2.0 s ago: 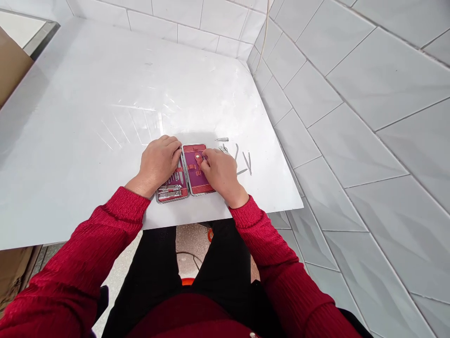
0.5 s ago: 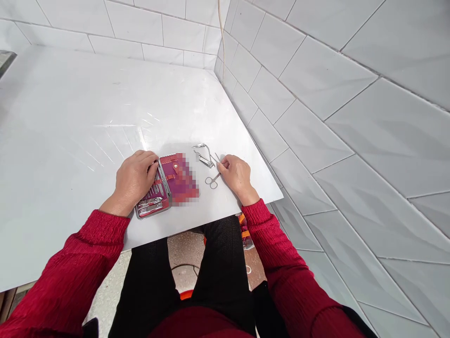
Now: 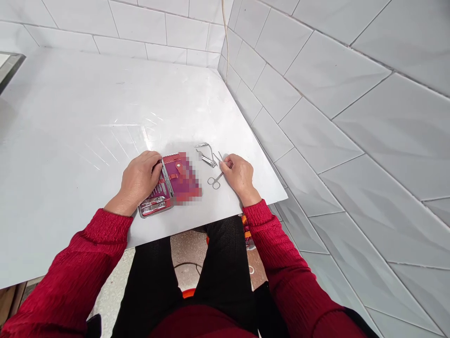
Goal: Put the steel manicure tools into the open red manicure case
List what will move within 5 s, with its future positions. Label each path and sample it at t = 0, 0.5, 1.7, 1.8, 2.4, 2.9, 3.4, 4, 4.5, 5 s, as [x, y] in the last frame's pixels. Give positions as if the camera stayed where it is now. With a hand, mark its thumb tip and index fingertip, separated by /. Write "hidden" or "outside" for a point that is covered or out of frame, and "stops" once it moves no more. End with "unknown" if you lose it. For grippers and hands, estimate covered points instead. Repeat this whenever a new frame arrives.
steel tweezers: [220, 160] [221, 160] [179, 177] [178, 178] [176, 179] [185, 171] [191, 167] [192, 171] [193, 175] [193, 176]
left hand: [160, 164]/[165, 165] [166, 166]/[171, 166] [172, 168]/[177, 173] [171, 168]/[176, 174] [174, 168]/[178, 173] [170, 164]/[175, 168] [165, 165]/[171, 169] stops
right hand: [223, 163]/[224, 165] [223, 163]/[222, 167] [178, 179]/[184, 183] [176, 181]/[183, 185] [177, 180]/[181, 184] [181, 169]/[188, 175] [185, 163]/[193, 166] [187, 170]/[183, 159] [187, 170]/[185, 165] [189, 169]/[186, 165]

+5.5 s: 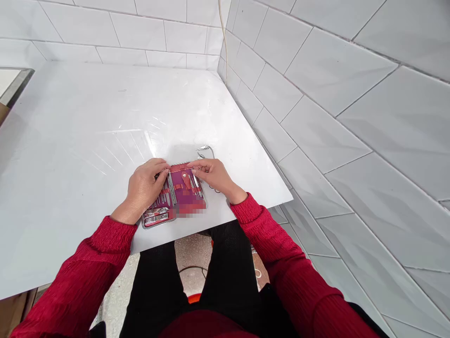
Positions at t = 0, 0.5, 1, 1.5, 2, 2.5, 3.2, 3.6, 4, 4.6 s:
steel cuticle nipper with curved handles: hidden [207, 156] [210, 155] [213, 155] [211, 158] [192, 157] [186, 154] [177, 165] [185, 171] [182, 177]
left hand: [167, 169]/[173, 172] [154, 167]/[158, 171] [153, 167]/[158, 172] [154, 167]/[158, 173] [166, 168]/[171, 169] [183, 174]/[184, 179] [184, 180]/[185, 182] [183, 179]/[181, 181] [183, 176]/[185, 178] [175, 170]/[175, 171]
right hand: [191, 171]/[187, 169] [217, 153]/[218, 159] [219, 158]/[217, 162] [222, 157]/[219, 160] [218, 157]/[214, 142] [198, 157]/[191, 139] [189, 150]/[182, 140] [186, 160]/[179, 153] [186, 162]/[181, 159] [188, 161]/[185, 168]

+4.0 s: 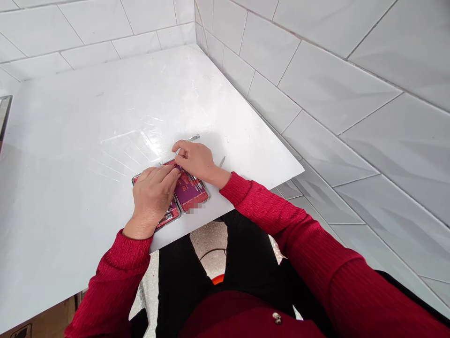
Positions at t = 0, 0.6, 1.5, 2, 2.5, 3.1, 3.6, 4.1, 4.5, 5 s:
small steel nail clipper: [194, 138] [194, 138] [194, 138] [191, 139] [192, 142] [195, 141] [183, 153] [173, 164] stops
left hand: [176, 174]/[180, 174] [167, 168]/[169, 169] [165, 170]/[170, 171] [164, 170]/[167, 172] [165, 171]/[170, 169] [166, 171]/[171, 171] stops
right hand: [179, 157]/[173, 155] [180, 156]/[180, 163] [204, 136]/[199, 135] [197, 138]/[194, 144] [201, 141]/[197, 147] [201, 143]/[200, 147] [190, 151]/[189, 156] [180, 160]/[183, 163] [177, 161]/[181, 164] [176, 157]/[177, 164]

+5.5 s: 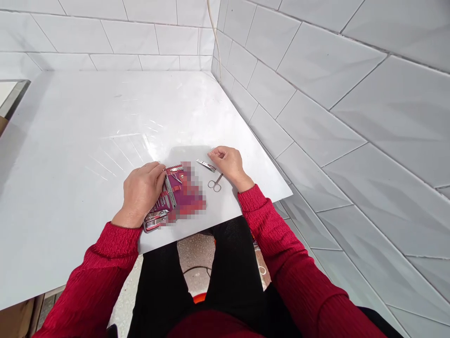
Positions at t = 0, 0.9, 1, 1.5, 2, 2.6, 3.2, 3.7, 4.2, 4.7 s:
large steel nail clipper: [207, 165] [204, 165] [203, 165] [201, 169] [181, 199] [173, 195] [175, 191] stops
right hand: [209, 154]/[212, 161] [212, 167]/[211, 171] [211, 167]/[210, 172] [210, 171]/[209, 174] [194, 205]/[198, 210] [185, 200]/[187, 208] [216, 186]/[218, 190] [223, 186]/[220, 190] [224, 185]/[223, 187] [223, 182]/[223, 186]

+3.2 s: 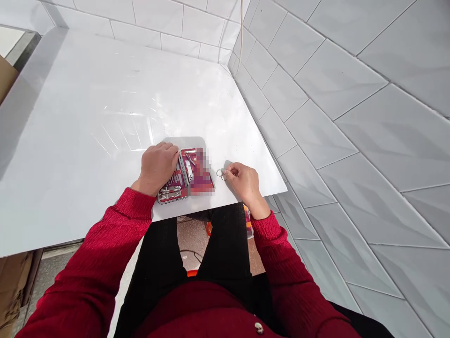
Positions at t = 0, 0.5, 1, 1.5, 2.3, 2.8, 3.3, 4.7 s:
small steel scissors: [224, 173] [223, 172] [226, 164] [226, 164] [223, 168] [208, 186] [205, 185] [203, 173]
left hand: [178, 153]/[177, 158] [178, 152]/[179, 156] [178, 152]/[178, 157] [179, 152]/[179, 157] [178, 152]/[179, 157] [177, 153]/[179, 158] [178, 155]/[179, 157] [167, 205]/[156, 183]
right hand: [225, 172]/[226, 176] [230, 174]/[227, 177] [231, 172]/[229, 175] [230, 170]/[229, 174] [227, 173]/[230, 181] [216, 194]/[218, 199] [210, 193]/[213, 197] [220, 181]/[218, 186]

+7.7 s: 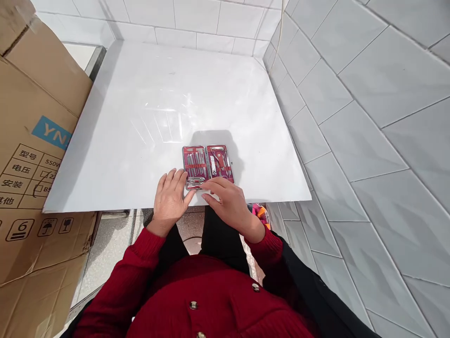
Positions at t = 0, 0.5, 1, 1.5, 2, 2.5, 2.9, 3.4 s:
wide steel nail clipper: [195, 181] [196, 180] [195, 180] [194, 181] [195, 180] [200, 179] [202, 176] [182, 164]
left hand: [194, 189]/[188, 173] [193, 190]/[189, 175] [193, 189]/[188, 175] [193, 190]/[190, 175] [193, 190]/[189, 175] [193, 190]/[189, 175] [193, 190]/[189, 175] [191, 192]/[191, 183]
right hand: [202, 194]/[198, 191] [198, 185]/[197, 179] [198, 185]/[199, 183] [200, 184]/[199, 184] [200, 184]/[202, 184] [203, 184]/[205, 181] [206, 184]/[207, 181] [187, 170]/[192, 170]

